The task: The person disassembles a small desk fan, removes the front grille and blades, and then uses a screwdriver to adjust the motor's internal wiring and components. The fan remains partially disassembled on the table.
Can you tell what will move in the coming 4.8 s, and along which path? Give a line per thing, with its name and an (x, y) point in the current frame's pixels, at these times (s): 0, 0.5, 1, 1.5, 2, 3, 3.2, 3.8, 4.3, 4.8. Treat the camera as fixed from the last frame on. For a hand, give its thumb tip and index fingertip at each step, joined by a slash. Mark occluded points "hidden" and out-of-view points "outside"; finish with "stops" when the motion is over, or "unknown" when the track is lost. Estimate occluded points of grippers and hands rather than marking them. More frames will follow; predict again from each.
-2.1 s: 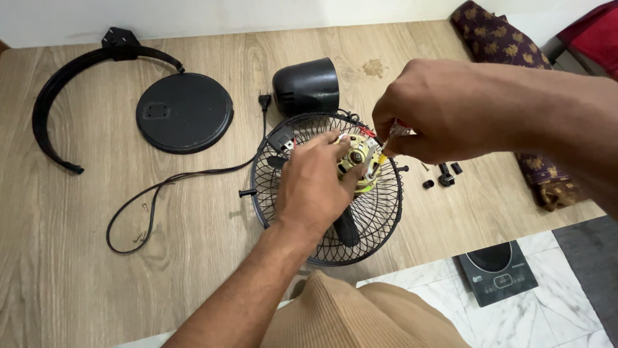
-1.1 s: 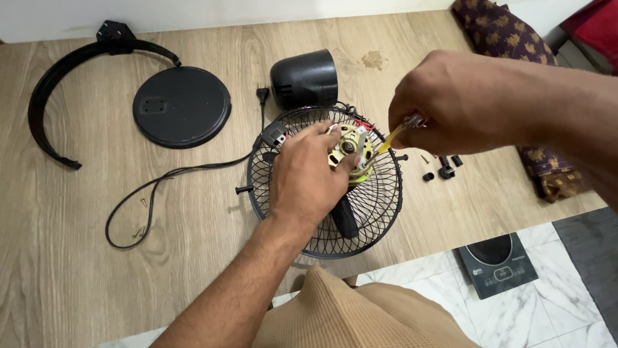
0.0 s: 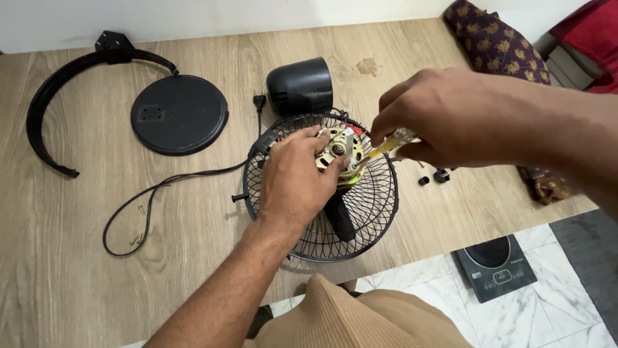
red and yellow tester screwdriver: (390, 144) (378, 147) (391, 154) (418, 137) (415, 160) (415, 172) (415, 192) (414, 210) (443, 189) (412, 182)
small metal screw: hidden hidden hidden hidden hidden hidden (395, 192) (395, 192) (395, 192) (388, 177)
left hand: (345, 161)/(327, 136) (346, 161)/(329, 136) (346, 160)/(329, 134) (360, 164)/(314, 123) (350, 165)/(320, 122) (330, 168)/(326, 126) (320, 172)/(326, 134) (353, 173)/(341, 146) (355, 172)/(348, 147) (353, 173)/(345, 150)
right hand: (399, 155)/(372, 136) (385, 151)/(400, 148) (406, 150)/(420, 152) (395, 146)/(398, 146) (400, 172)/(393, 176) (395, 179)/(391, 186) (396, 201)/(394, 210) (400, 220)/(389, 223) (417, 199)/(417, 194) (397, 192)/(398, 191)

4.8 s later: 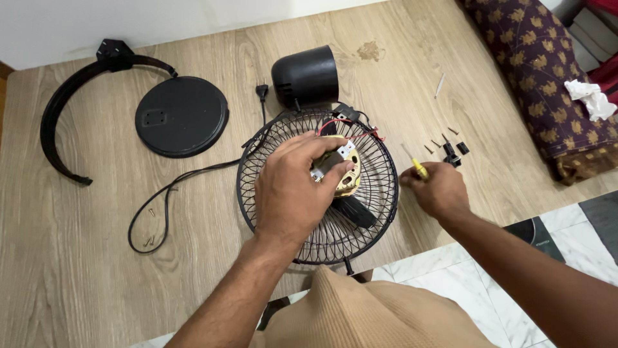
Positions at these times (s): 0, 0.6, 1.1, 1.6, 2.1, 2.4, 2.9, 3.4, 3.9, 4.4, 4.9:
red and yellow tester screwdriver: (420, 169) (419, 132) (396, 127) (386, 123) (379, 119) (383, 118) (385, 119) (398, 120) (444, 124) (422, 107) (409, 109)
small metal screw: (393, 167) (376, 144) (356, 148) (351, 148) stops
right hand: (405, 181)/(407, 179) (386, 146)/(378, 146) (364, 144)/(359, 151) (355, 144)/(362, 152) (354, 151)/(359, 153) (353, 152)/(359, 149) (357, 152)/(361, 150) (387, 130)/(375, 127) (432, 120)/(428, 119) (415, 102)/(417, 114) (401, 114)/(404, 118)

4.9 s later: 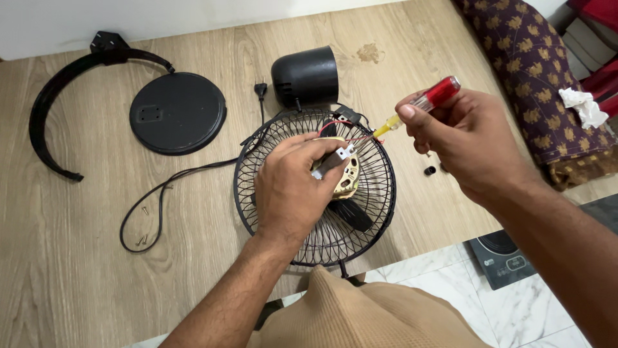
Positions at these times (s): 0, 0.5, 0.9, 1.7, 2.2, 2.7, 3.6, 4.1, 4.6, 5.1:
red and yellow tester screwdriver: (410, 110) (398, 114) (398, 120) (403, 160) (380, 161) (375, 160) (382, 130) (377, 130) (379, 126) (418, 135)
right hand: (403, 114)/(405, 119) (399, 124)/(397, 115) (390, 123)/(399, 127) (408, 145)/(395, 152) (361, 171)/(365, 160) (360, 167)/(360, 162) (352, 150)/(355, 154) (352, 148)/(352, 148) (379, 136)/(377, 127) (417, 139)/(416, 127)

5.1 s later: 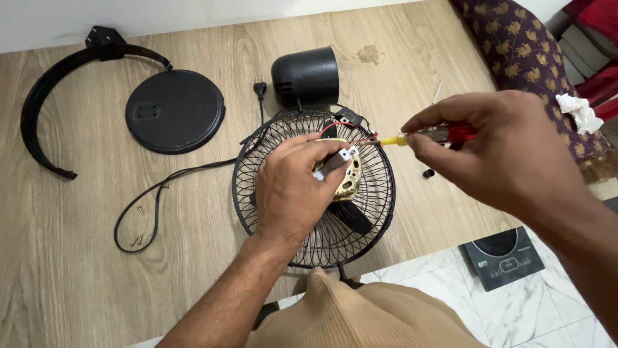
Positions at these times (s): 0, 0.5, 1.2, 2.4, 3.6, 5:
red and yellow tester screwdriver: (420, 137) (410, 141) (382, 122) (376, 144) (379, 147) (368, 142)
right hand: (418, 142)/(417, 130) (400, 150)/(401, 137) (388, 125)/(381, 112) (360, 158)/(357, 146) (366, 158)/(366, 147) (360, 160)/(361, 153)

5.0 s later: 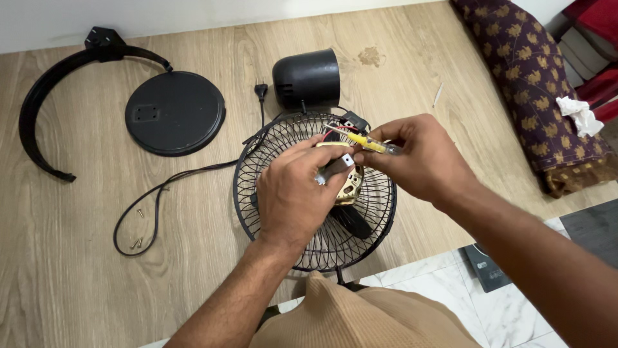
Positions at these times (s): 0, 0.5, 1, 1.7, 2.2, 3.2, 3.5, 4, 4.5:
red and yellow tester screwdriver: (369, 144) (369, 145) (370, 141) (396, 129) (420, 144) (407, 136) (402, 139) (397, 131) (378, 124)
right hand: (361, 162)/(361, 155) (356, 163)/(363, 150) (358, 160)/(363, 144) (401, 147)/(395, 124) (412, 155)/(415, 138) (409, 144)/(399, 129) (405, 147)/(399, 134) (399, 144)/(395, 121) (375, 128)/(372, 99)

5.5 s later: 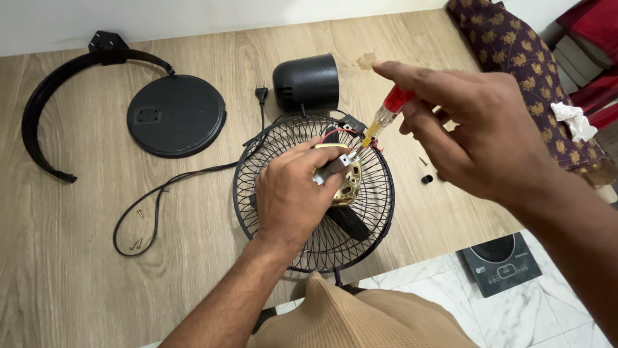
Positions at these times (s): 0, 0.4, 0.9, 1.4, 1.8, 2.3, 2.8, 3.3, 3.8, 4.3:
left hand: (345, 171)/(342, 154) (344, 171)/(343, 153) (393, 164)/(378, 126) (380, 144)/(376, 133) (379, 200)/(345, 115) (345, 216)/(328, 133) (346, 214)/(310, 130) (291, 224)/(278, 204) (341, 205)/(302, 141) (346, 200)/(325, 148)
right hand: (412, 104)/(381, 63) (391, 109)/(394, 87) (389, 118)/(400, 95) (390, 121)/(393, 62) (389, 124)/(389, 65) (383, 118)/(394, 58) (378, 121)/(394, 63) (382, 121)/(400, 67) (381, 118)/(414, 69) (386, 124)/(393, 65)

